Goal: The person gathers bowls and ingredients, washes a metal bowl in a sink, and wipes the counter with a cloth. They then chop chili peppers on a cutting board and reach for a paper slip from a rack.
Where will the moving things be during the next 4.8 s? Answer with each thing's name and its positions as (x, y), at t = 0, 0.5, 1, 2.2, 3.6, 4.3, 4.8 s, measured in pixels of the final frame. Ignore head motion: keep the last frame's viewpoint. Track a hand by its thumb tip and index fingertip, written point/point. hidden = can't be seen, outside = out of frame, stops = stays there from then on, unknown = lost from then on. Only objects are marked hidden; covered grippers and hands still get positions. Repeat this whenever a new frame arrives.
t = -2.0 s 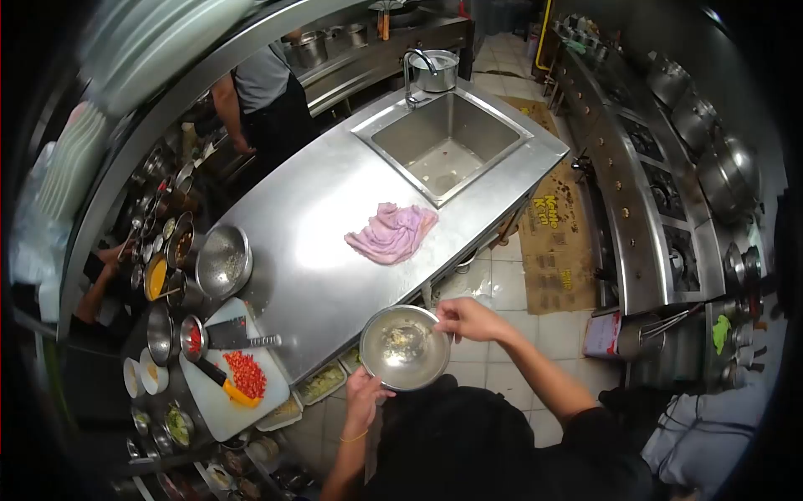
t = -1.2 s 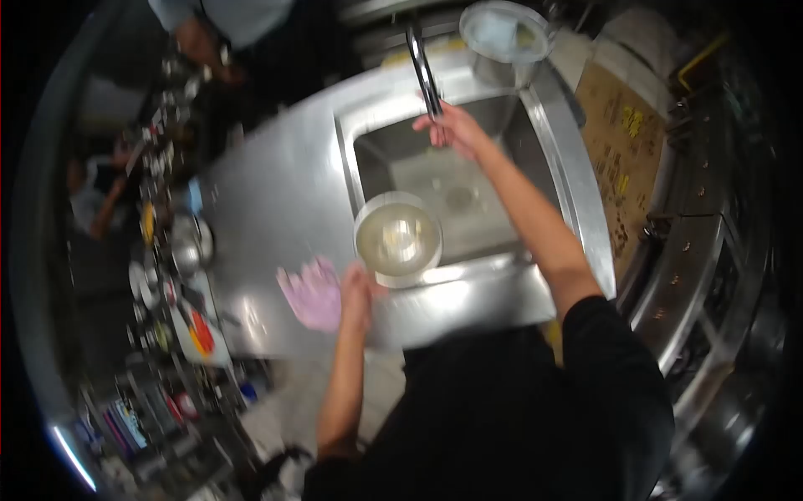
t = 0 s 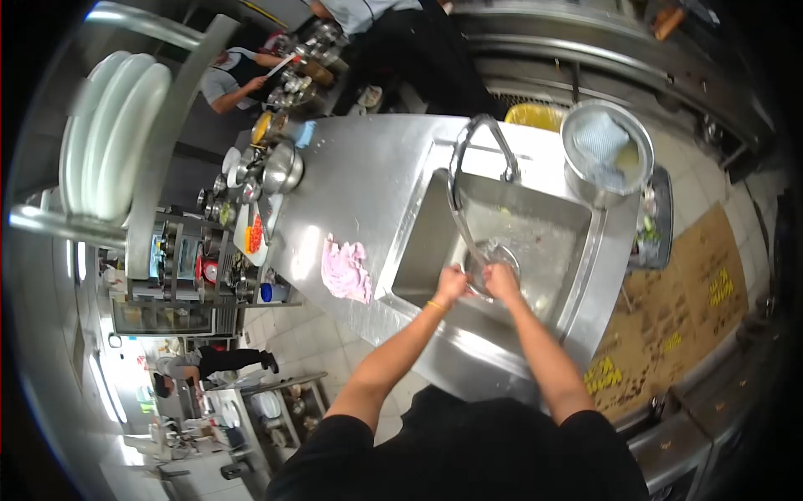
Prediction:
steel mixing bowl: (491, 268) (493, 260) (495, 267) (315, 207) (218, 207) stops
left hand: (469, 271)/(465, 273) (470, 268)/(470, 269) (468, 277)/(468, 277) (293, 325)/(293, 322) (239, 290)/(240, 287) (251, 272)/(256, 275) (265, 297)/(268, 297)
right hand: (485, 271)/(485, 269) (504, 231)/(507, 225) (529, 178)/(518, 185) (327, 222)/(339, 217) (224, 175)/(225, 166) (286, 314)/(292, 316) (335, 259)/(350, 264)

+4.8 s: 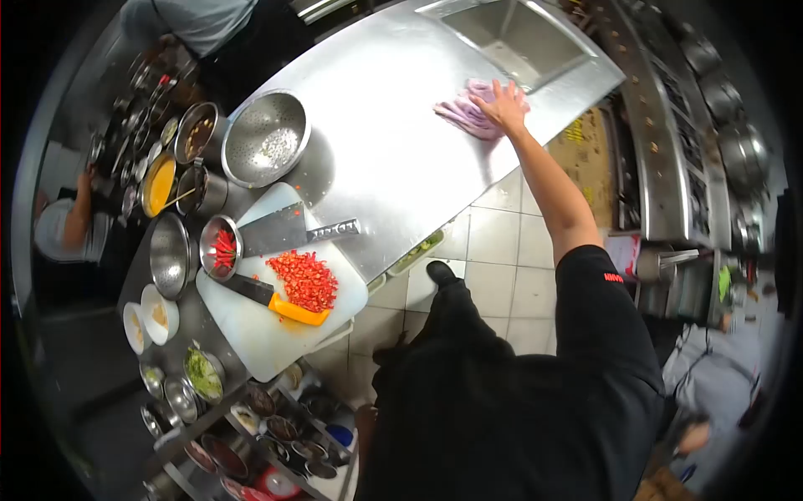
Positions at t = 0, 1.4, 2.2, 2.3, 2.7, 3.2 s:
pink cloth: (474, 109) (124, 271) (138, 266) (139, 265) (147, 284) (140, 270)
white bowl of pale food pieces: (158, 313) (163, 304) (156, 327) stops
left hand: (372, 403)/(373, 399) (151, 322)/(148, 320) unknown
right hand: (476, 96)/(496, 77) (99, 260)/(99, 256) unknown

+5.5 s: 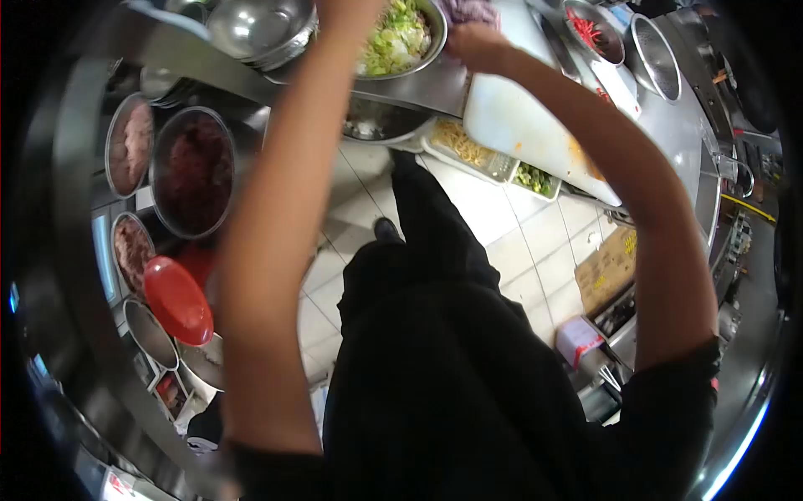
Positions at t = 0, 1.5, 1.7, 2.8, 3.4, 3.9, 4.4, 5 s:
pink cloth: (470, 13) (637, 116) (643, 121) (645, 133) stops
yellow-handled knife: (576, 103) (576, 103) (576, 103) (576, 103) (587, 111) (593, 184) (603, 180) (586, 151)
small steel bowl of red chilies: (592, 31) (592, 31) (592, 31) (592, 31) (592, 31) (584, 33) (560, 32) (448, 1)
left hand: outside (552, 313)/(551, 303) (522, 308)/(516, 294) (592, 147)/(593, 139) (581, 51)/(593, 42) (581, 54)/(581, 51) (549, 19)/(542, 8) (464, 21)/(438, 19)
right hand: (457, 58)/(448, 53) (654, 133)/(652, 118) (668, 148)/(664, 133) (649, 205)/(650, 197) (601, 132)/(606, 107) (605, 211)/(611, 180) (613, 200)/(614, 183) (593, 168)/(594, 153)

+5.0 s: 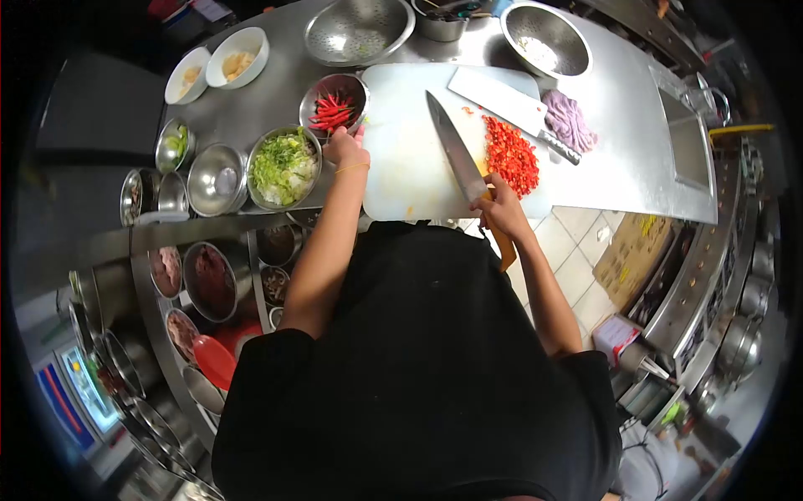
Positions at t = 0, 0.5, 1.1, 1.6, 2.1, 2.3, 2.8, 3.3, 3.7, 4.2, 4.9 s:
yellow-handled knife: (474, 185) (488, 187) (470, 154) (458, 140) stops
red chili pepper: hidden hidden hidden hidden hidden (300, 86) (290, 178) (316, 185) (350, 203) stops
red chili pepper: hidden hidden hidden hidden hidden (292, 78) (283, 171) (299, 178) (338, 193) stops
left hand: (343, 123)/(331, 126) (341, 98)/(334, 97) (335, 97)/(328, 93) (336, 97)/(328, 96) (315, 81)/(315, 79) (283, 76)/(281, 72) (270, 169)/(264, 162) (284, 178)/(279, 167) (318, 196)/(314, 182) (326, 195)/(320, 182) (325, 191)/(321, 177)
right hand: (477, 201)/(479, 184) (496, 201)/(491, 184) (481, 180)/(476, 154) unknown

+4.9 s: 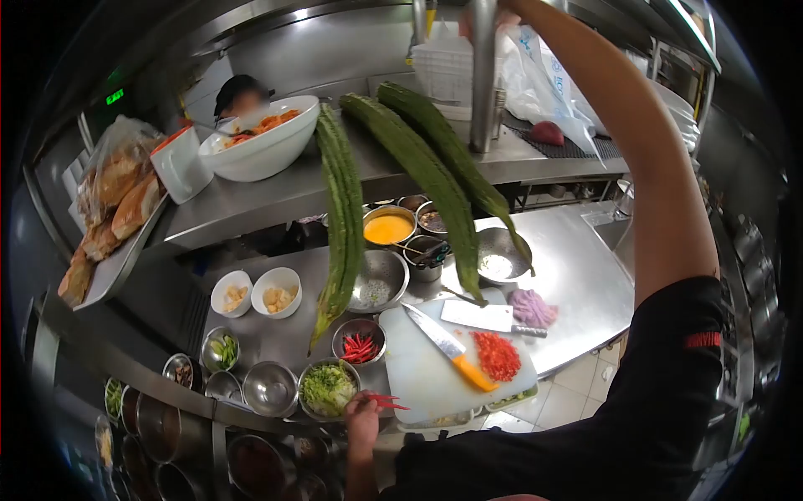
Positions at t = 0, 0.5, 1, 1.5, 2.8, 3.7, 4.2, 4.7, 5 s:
yellow-handled knife: (454, 353) (454, 353) (454, 353) (451, 351) (479, 371) (474, 369) (486, 377) (473, 374) (471, 375)
red chili pepper: (393, 406) (419, 395) (421, 381) (423, 371) (464, 381) stops
red chili pepper: (385, 398) (412, 385) (408, 379) stops
left hand: (372, 399)/(369, 390) (399, 385)/(398, 375) unknown
right hand: (470, 27)/(471, 32) (538, 83)/(535, 83) unknown

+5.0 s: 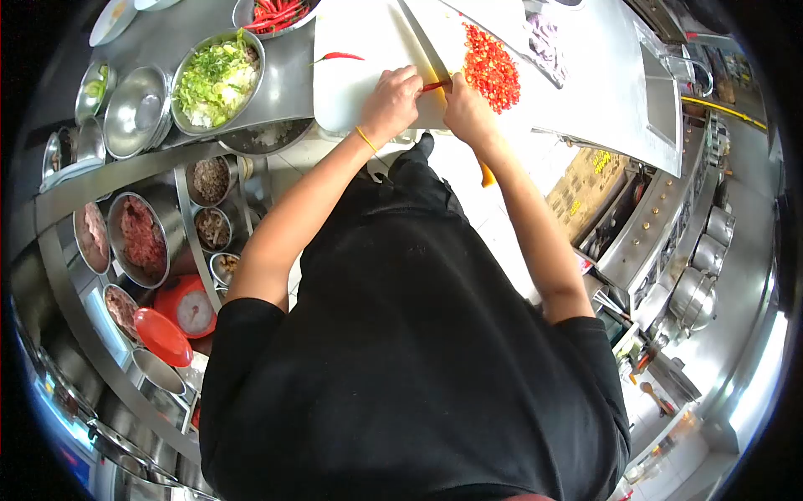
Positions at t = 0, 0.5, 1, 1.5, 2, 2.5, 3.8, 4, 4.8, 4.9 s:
yellow-handled knife: (445, 83) (456, 94) (441, 84) (449, 99) (457, 111) (453, 101) (467, 114) (458, 107) (463, 118) (458, 117)
red chili pepper: (341, 55) (341, 55) (341, 55) (341, 55) (341, 55) (341, 55) (355, 56) (405, 70) (431, 77) (432, 77)
left hand: (414, 89)/(417, 91) (414, 90)/(421, 90) (418, 91)/(422, 92) (416, 88)/(425, 88) (422, 77)/(424, 78) (413, 70)/(420, 66) (348, 50)/(350, 46) (391, 64)/(393, 60) (413, 77)/(422, 74) (414, 78)/(422, 76)
right hand: (455, 95)/(459, 88) (459, 98)/(461, 89) (442, 96)/(450, 87) (444, 106)/(452, 92) (470, 120)/(470, 106) (463, 109)/(465, 96) (473, 118)/(480, 107) (475, 117)/(477, 103) (479, 128)/(479, 114) (473, 132)/(474, 117)

